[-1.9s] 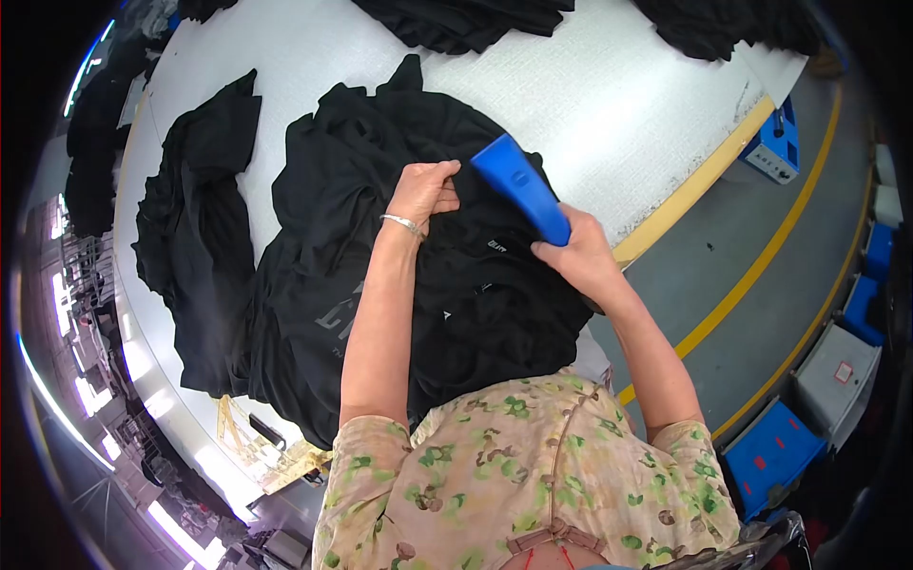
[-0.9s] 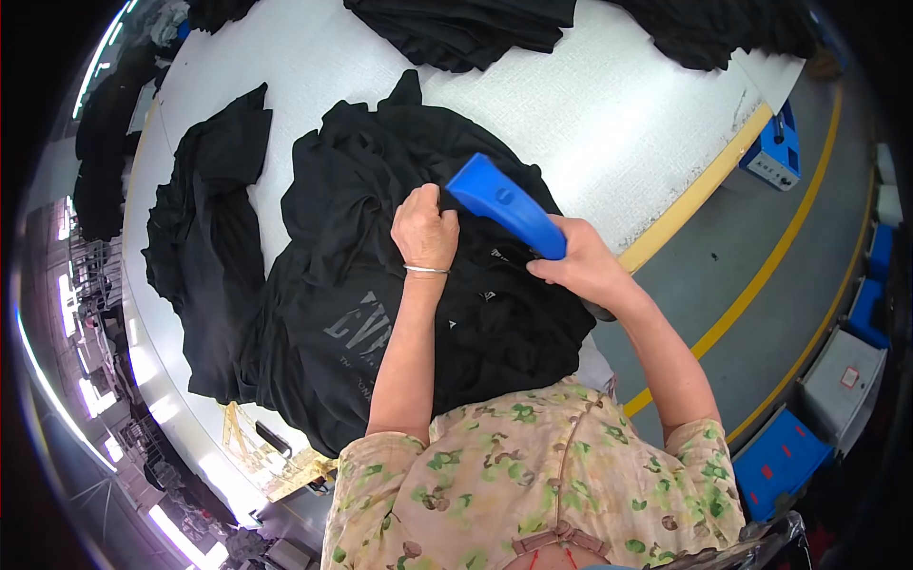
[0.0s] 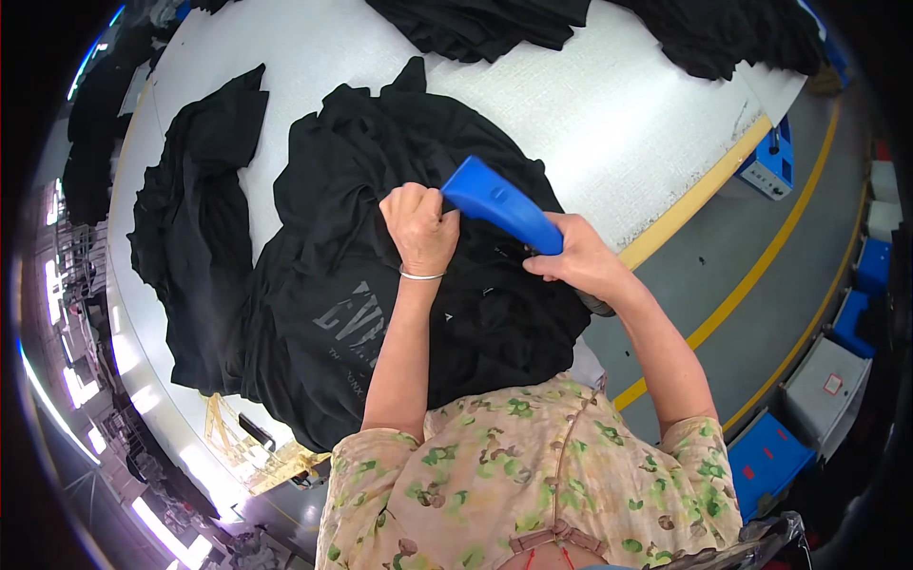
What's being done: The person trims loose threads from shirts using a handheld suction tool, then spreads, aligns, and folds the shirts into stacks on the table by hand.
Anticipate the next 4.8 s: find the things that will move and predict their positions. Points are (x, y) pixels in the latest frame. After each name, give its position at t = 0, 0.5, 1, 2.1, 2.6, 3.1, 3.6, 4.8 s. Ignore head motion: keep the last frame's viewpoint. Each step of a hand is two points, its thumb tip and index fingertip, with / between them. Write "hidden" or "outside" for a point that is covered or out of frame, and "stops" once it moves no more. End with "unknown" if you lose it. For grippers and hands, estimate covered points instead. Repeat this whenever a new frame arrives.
blue handheld suction thread trimmer: (515, 214) (605, 198) (598, 211) (601, 228) (562, 226) (586, 213) (570, 215) (549, 215)
black T-shirt with gray logo: (408, 266) (424, 265) (432, 271) (438, 279) (427, 270) (419, 266) stops
left hand: (441, 207)/(437, 209) (524, 212)/(493, 202) (524, 216)/(494, 214) (496, 193)/(501, 202) (489, 215)/(504, 209) (501, 231)/(495, 217) (455, 212)/(455, 208) (478, 212)/(470, 200)
right hand: (530, 261)/(535, 247) (590, 238)/(596, 231) (585, 254)/(591, 246) (586, 272)/(593, 262) (566, 273)/(568, 260) (572, 264)/(578, 256) (570, 267)/(570, 252) (557, 269)/(560, 255)

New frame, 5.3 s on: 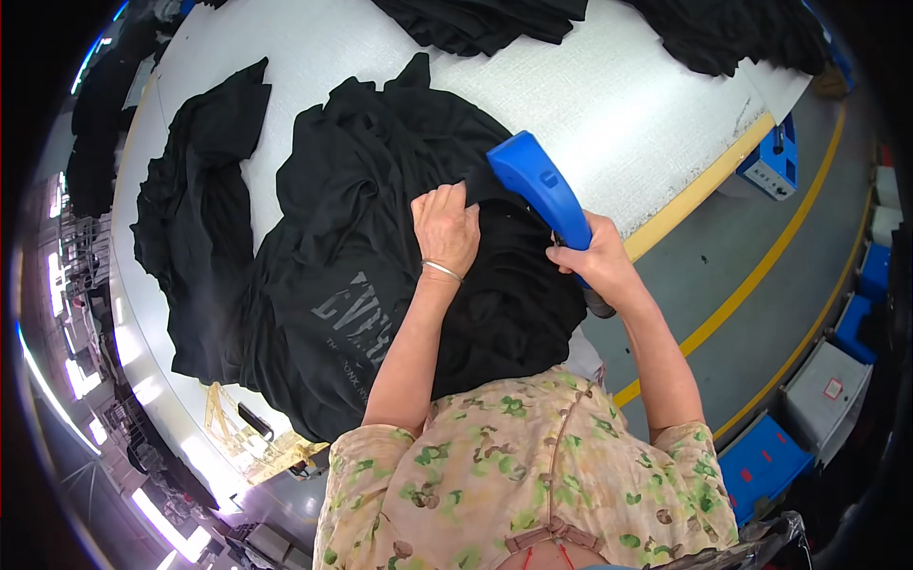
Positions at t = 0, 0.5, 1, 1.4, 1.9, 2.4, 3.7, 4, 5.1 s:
blue handheld suction thread trimmer: (555, 201) (544, 200) (535, 205) (558, 186) (591, 191) (555, 206) (613, 185) (613, 185) (622, 190)
black T-shirt with gray logo: (408, 255) (408, 254) (410, 253) (408, 254) (422, 249) (423, 248) (446, 243) (446, 238) (416, 247)
left hand: (471, 207)/(465, 189) (473, 207)/(469, 194) (472, 200)/(468, 184) (468, 193)/(466, 173) (488, 152)/(489, 173) (491, 158)/(474, 179) (501, 160)/(505, 153) (508, 158)/(507, 151) (448, 166)/(458, 166)
right hand: (549, 258)/(552, 247) (546, 256)/(552, 241) (552, 252)/(554, 238) (554, 237)/(554, 221) (581, 243)/(587, 234) (569, 251)/(571, 234) (599, 229)/(603, 223) (602, 229)/(604, 222) (605, 235)/(610, 228)

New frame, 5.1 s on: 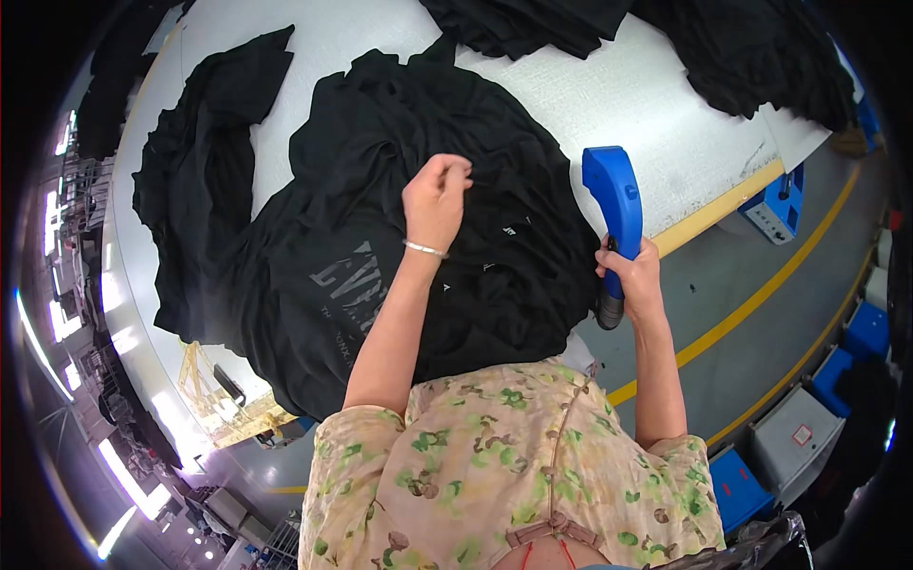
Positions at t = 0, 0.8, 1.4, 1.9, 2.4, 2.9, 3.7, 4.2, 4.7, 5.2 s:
blue handheld suction thread trimmer: (622, 212) (603, 225) (582, 227) (560, 225) (551, 223) (599, 208) (598, 223) (595, 223) (554, 215) (596, 209)
left hand: (459, 163)/(467, 165) (448, 229)/(444, 232) (457, 212)/(450, 212) (458, 223)/(450, 219) (438, 211)/(435, 207) (510, 182)/(515, 167) (492, 220)/(483, 200) (455, 178)/(447, 183) (469, 195)/(479, 177) (512, 163)/(513, 154)
right hand: (598, 253)/(605, 247) (581, 269)/(587, 259) (569, 281)/(574, 269) (554, 281)/(554, 259) (549, 282)/(551, 262) (576, 257)/(581, 247) (577, 274)/(582, 263) (576, 274)/(582, 263) (553, 271)/(556, 257) (575, 262)/(581, 252)

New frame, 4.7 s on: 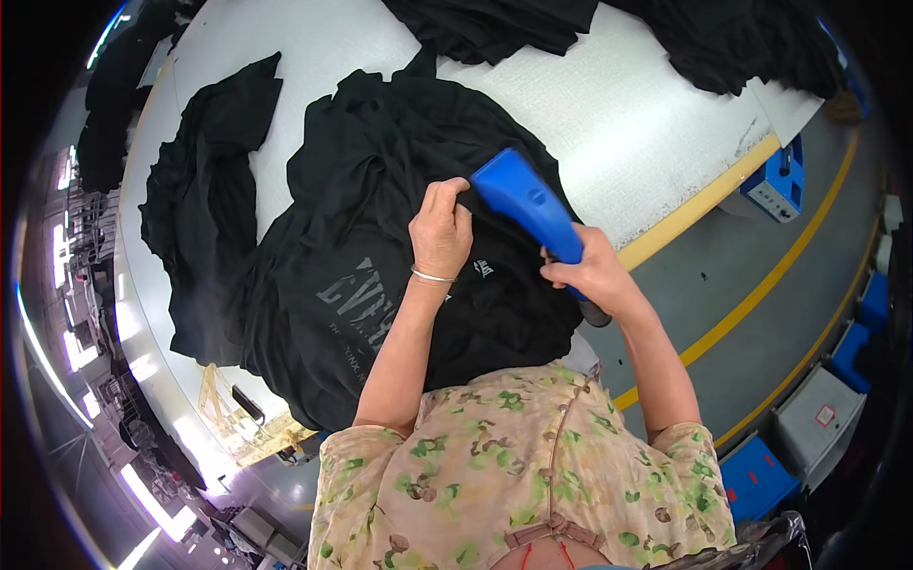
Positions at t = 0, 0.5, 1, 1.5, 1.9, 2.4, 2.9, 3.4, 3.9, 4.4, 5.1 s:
blue handheld suction thread trimmer: (541, 215) (583, 205) (569, 217) (595, 217) (585, 213) (589, 211) (589, 213) (585, 212) (579, 212) (549, 214) (525, 223)
left hand: (457, 203)/(464, 185) (499, 168)/(499, 158) (451, 255)/(437, 229) (480, 196)/(474, 180) (445, 213)/(454, 198) (435, 226)/(437, 227) (480, 188)/(467, 180) (438, 209)/(437, 195) (439, 215)/(439, 202) (467, 213)/(457, 193) (448, 208)/(445, 204)
right hand: (545, 270)/(547, 257) (567, 259)/(572, 249) (557, 271)/(563, 260) (575, 270)/(583, 260) (569, 264)/(577, 254) (571, 261)/(579, 254) (570, 262)/(579, 255) (569, 261)/(578, 253) (564, 265)/(570, 254) (550, 271)/(556, 258) (540, 272)/(544, 258)

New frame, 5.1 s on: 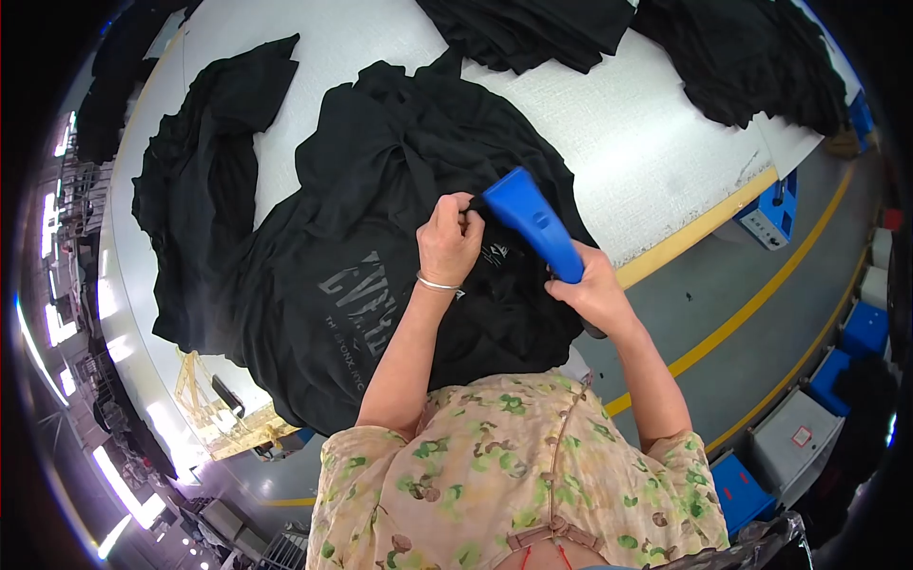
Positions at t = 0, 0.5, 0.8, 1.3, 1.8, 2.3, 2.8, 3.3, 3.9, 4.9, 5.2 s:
blue handheld suction thread trimmer: (544, 232) (573, 218) (565, 226) (567, 225) (581, 233) (591, 228) (523, 231) (521, 229) (530, 231) (555, 214) (546, 217)
left hand: (467, 211)/(466, 206) (476, 204)/(465, 207) (466, 187)/(456, 216) (469, 185)/(479, 182) (457, 220)/(444, 212) (474, 199)/(477, 168) (448, 209)/(462, 182) (448, 213)/(457, 178) (451, 213)/(457, 179) (464, 195)/(469, 204) (460, 194)/(453, 206)
right hand: (554, 281)/(559, 268) (564, 271)/(567, 259) (560, 277)/(563, 266) (562, 274)/(565, 263) (567, 282)/(572, 274) (574, 278)/(579, 269) (539, 285)/(541, 266) (538, 281)/(542, 265) (539, 286)/(543, 270) (547, 271)/(555, 260) (542, 270)/(550, 257)

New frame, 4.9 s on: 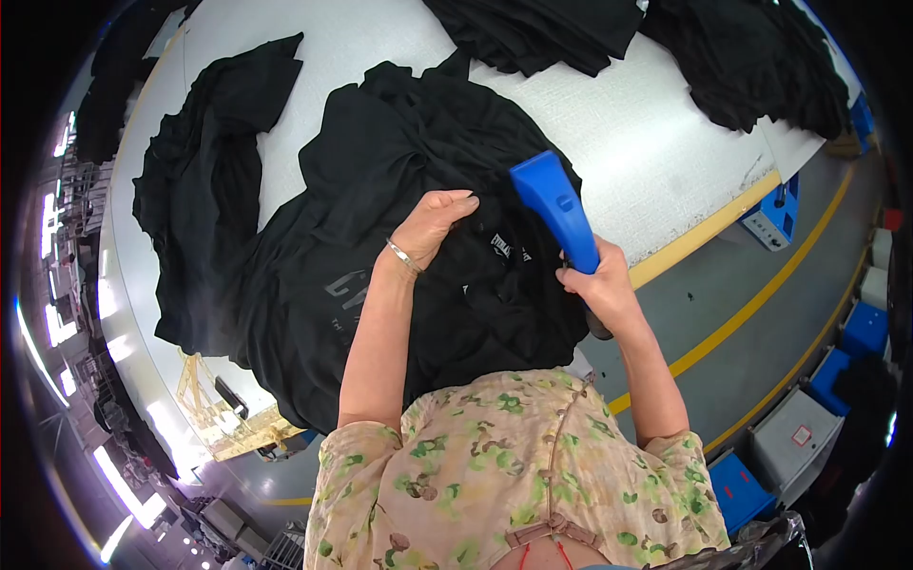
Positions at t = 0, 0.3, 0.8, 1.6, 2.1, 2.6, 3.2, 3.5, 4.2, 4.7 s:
blue handheld suction thread trimmer: (566, 219) (558, 222) (550, 236) (591, 243) (555, 255) (539, 258) (539, 262) (571, 239) (591, 245) (598, 237)
black T-shirt with gray logo: (421, 249) (418, 250) (415, 253) (408, 263) (416, 263) (410, 264) (408, 263) (394, 266) (403, 253) (387, 271)
left hand: (476, 199)/(480, 208) (471, 198)/(464, 211) (473, 199)/(474, 209) (460, 284)/(450, 260) (455, 253)/(457, 233) (439, 248)/(442, 252) (447, 232)/(448, 254) (450, 251)/(454, 247) (365, 132)/(358, 120) (414, 210)/(402, 196)
right hand: (558, 275)/(566, 265) (554, 275)/(561, 262) (548, 288)/(558, 273) (574, 290)/(579, 283) (545, 314)/(552, 300) (538, 314)/(542, 301) (536, 322)/(541, 307) (556, 298)/(561, 286) (573, 295)/(577, 284) (579, 289)/(583, 280)

